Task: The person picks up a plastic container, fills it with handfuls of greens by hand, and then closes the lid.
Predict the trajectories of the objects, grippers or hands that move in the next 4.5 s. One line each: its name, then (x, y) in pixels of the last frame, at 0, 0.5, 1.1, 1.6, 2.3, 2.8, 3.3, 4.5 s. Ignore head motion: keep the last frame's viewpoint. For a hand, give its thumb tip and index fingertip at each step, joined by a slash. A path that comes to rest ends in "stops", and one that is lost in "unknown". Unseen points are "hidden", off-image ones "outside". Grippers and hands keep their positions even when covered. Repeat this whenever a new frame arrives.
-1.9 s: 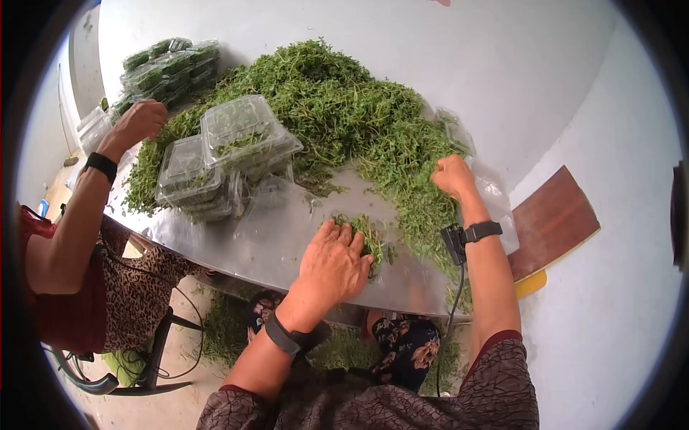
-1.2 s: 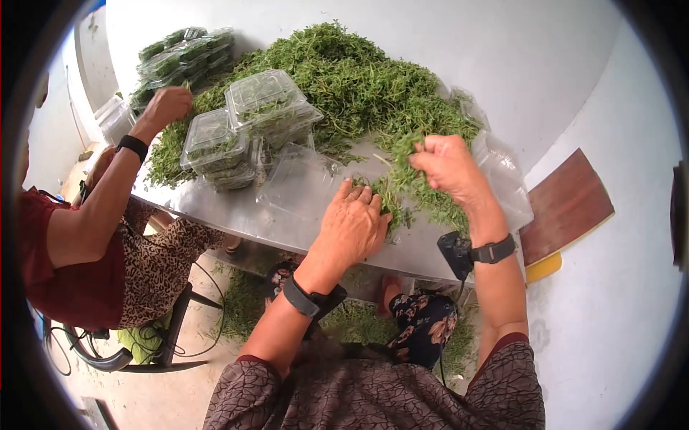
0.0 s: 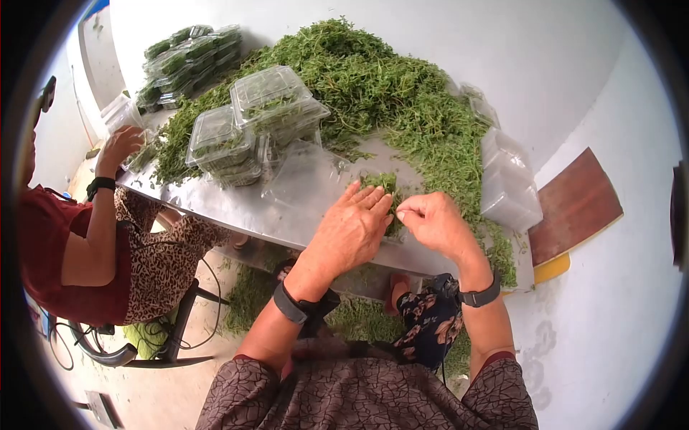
left hand: (385, 219)/(388, 197) (349, 209)/(353, 196) (352, 214)/(356, 202) (364, 217)/(370, 197) (394, 232)/(391, 213) (397, 229)/(395, 203) (402, 228)/(393, 206) (403, 234)/(392, 211)
right hand: (403, 215)/(399, 215) (399, 205)/(400, 192) (386, 202)/(399, 200) (416, 190)/(411, 173) (410, 196)/(398, 187) (423, 204)/(413, 183) (409, 199)/(405, 197) (420, 133)/(435, 124)

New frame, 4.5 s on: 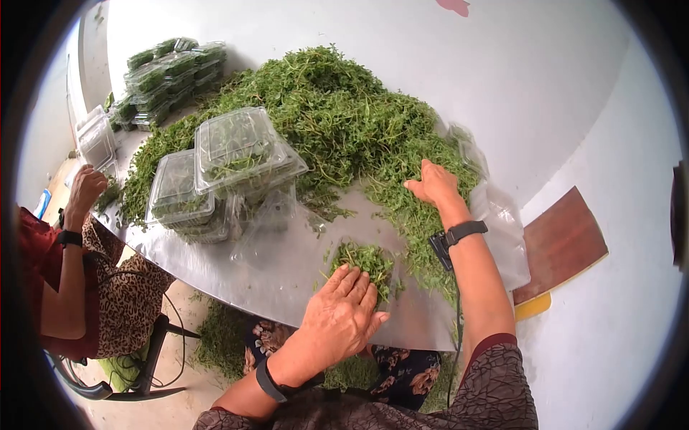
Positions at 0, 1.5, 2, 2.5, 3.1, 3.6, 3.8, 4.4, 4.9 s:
handful of leafy greens: hidden (425, 205) (441, 204) (442, 225) (374, 270) (367, 267) stops
thin green stem: hidden hidden hidden hidden hidden (356, 322) (356, 322) (349, 323) (383, 331)
left hand: (382, 312)/(371, 286) (383, 312)/(372, 285) (384, 310)/(372, 284) (372, 307)/(369, 284) (320, 311)/(323, 293) (329, 315)/(339, 291) (339, 305)/(359, 282) (336, 297)/(355, 281) (328, 294)/(346, 279)
right hand: (406, 185)/(423, 175) (423, 219)/(428, 209) (442, 210)/(441, 204) (448, 223)/(446, 225) (392, 261)/(396, 245) (417, 292)/(415, 279) (406, 315)/(405, 302) (332, 342)/(339, 324) (358, 340)/(350, 339)

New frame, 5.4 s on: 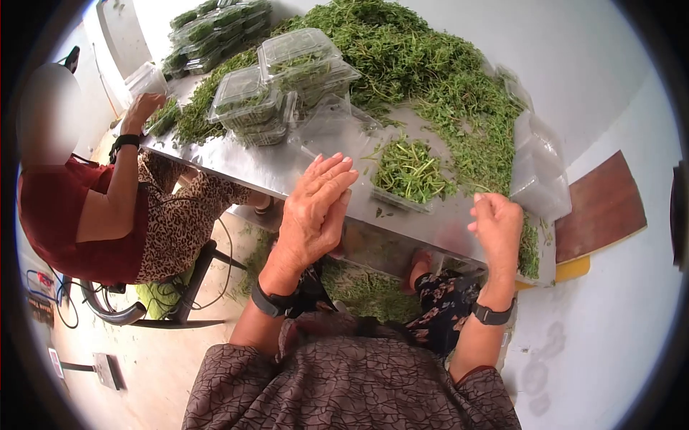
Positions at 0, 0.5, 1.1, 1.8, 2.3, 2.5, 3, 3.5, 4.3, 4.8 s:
left hand: (341, 190)/(357, 173) (412, 194)/(429, 168) (393, 198)/(392, 182) (370, 183)/(374, 158) (391, 202)/(395, 176) (402, 202)/(404, 175) (404, 201)/(399, 177) (419, 191)/(418, 167) stops
right hand: (477, 198)/(476, 202) (435, 200)/(438, 177) (434, 198)/(436, 183) (429, 201)/(431, 182) (442, 200)/(443, 180) (438, 209)/(437, 191) (422, 199)/(426, 189) (453, 192)/(456, 178) (432, 177)/(433, 169) (475, 182)/(481, 173)

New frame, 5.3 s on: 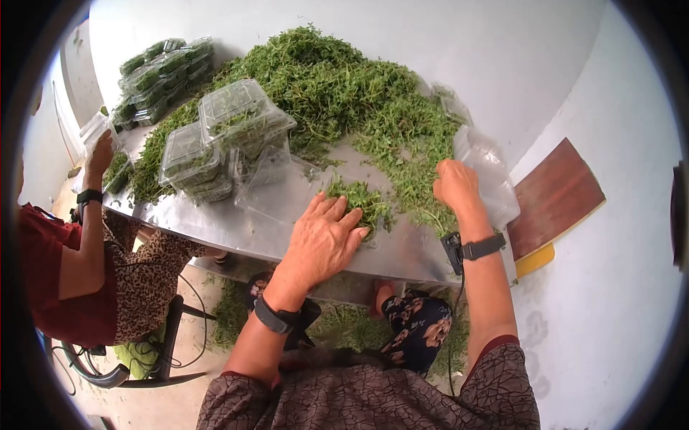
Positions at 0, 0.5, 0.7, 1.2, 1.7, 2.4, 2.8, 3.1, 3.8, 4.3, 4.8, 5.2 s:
small pinch of leafy greens: hidden (433, 176) (431, 172) (381, 184) (369, 196) hidden hidden hidden hidden hidden hidden hidden
left hand: (362, 231)/(358, 211) (363, 232)/(357, 210) (364, 231)/(358, 211) (364, 231)/(359, 210) (363, 231)/(360, 209) (376, 224)/(369, 193) stops
right hand: (441, 180)/(442, 181) (442, 183)/(438, 178) (436, 176)/(432, 172) (391, 172)/(384, 158) (387, 198)/(380, 186) (392, 212)/(390, 186) (413, 200)/(401, 191) (452, 184)/(445, 173) (384, 189)/(375, 174) (384, 188)/(379, 182) (380, 193)/(387, 198) (388, 202)/(380, 205)

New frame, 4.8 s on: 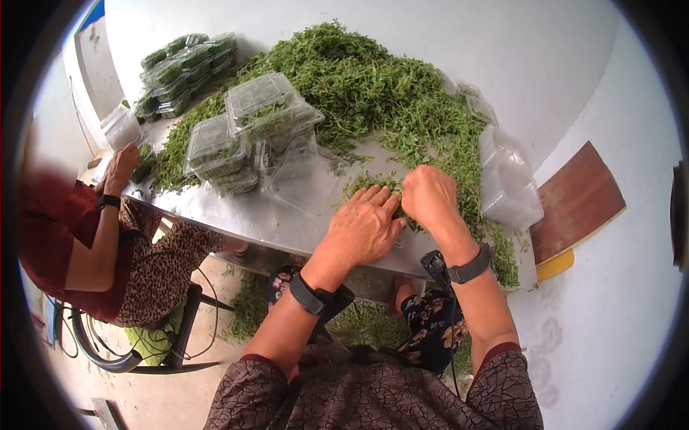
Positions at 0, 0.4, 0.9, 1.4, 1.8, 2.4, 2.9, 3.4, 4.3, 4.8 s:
thin green stem: hidden hidden hidden hidden (411, 221) (417, 285) hidden hidden hidden hidden
left hand: (398, 221)/(394, 193) (398, 220)/(394, 194) (399, 221)/(394, 187) (398, 221)/(396, 197) (397, 220)/(397, 199) (396, 220)/(396, 199) (393, 219)/(395, 197) (391, 212)/(392, 188) (295, 229)/(293, 210) (323, 214)/(328, 200)
right hand: (407, 190)/(413, 195) (415, 199)/(406, 201) (406, 200)/(401, 195) (419, 194)/(419, 175) (412, 217)/(409, 222) (441, 249)/(432, 245) (409, 230)/(410, 205) (413, 222)/(403, 193) (411, 251)/(413, 223) (406, 251)/(412, 226)

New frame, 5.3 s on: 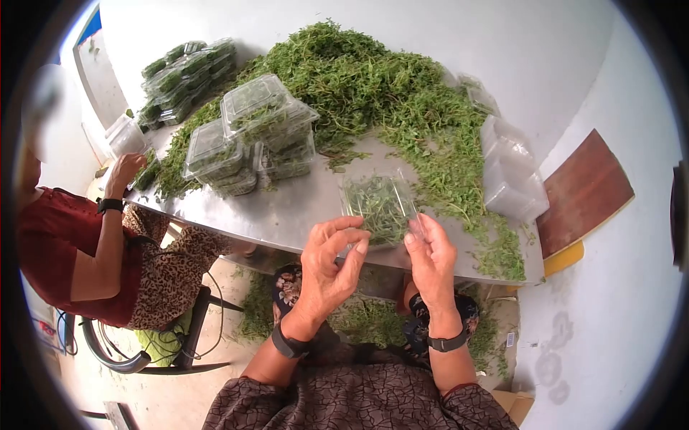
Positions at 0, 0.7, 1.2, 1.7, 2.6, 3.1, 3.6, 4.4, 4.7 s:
clear plastic clamshell container: (379, 211) (382, 217) (384, 229) (388, 231) (387, 232) stops
left hand: (360, 243)/(364, 233) (331, 198)/(333, 193) (339, 208)/(337, 215) (345, 198)/(351, 209) (347, 198)/(349, 197) (346, 204)/(347, 183) (348, 197)/(351, 181) (350, 188)/(352, 188) (350, 187)/(351, 195)
right hand: (406, 235)/(416, 215) (426, 214)/(423, 198) (424, 211)/(428, 201) (429, 211)/(427, 200) (430, 213)/(428, 202) stops

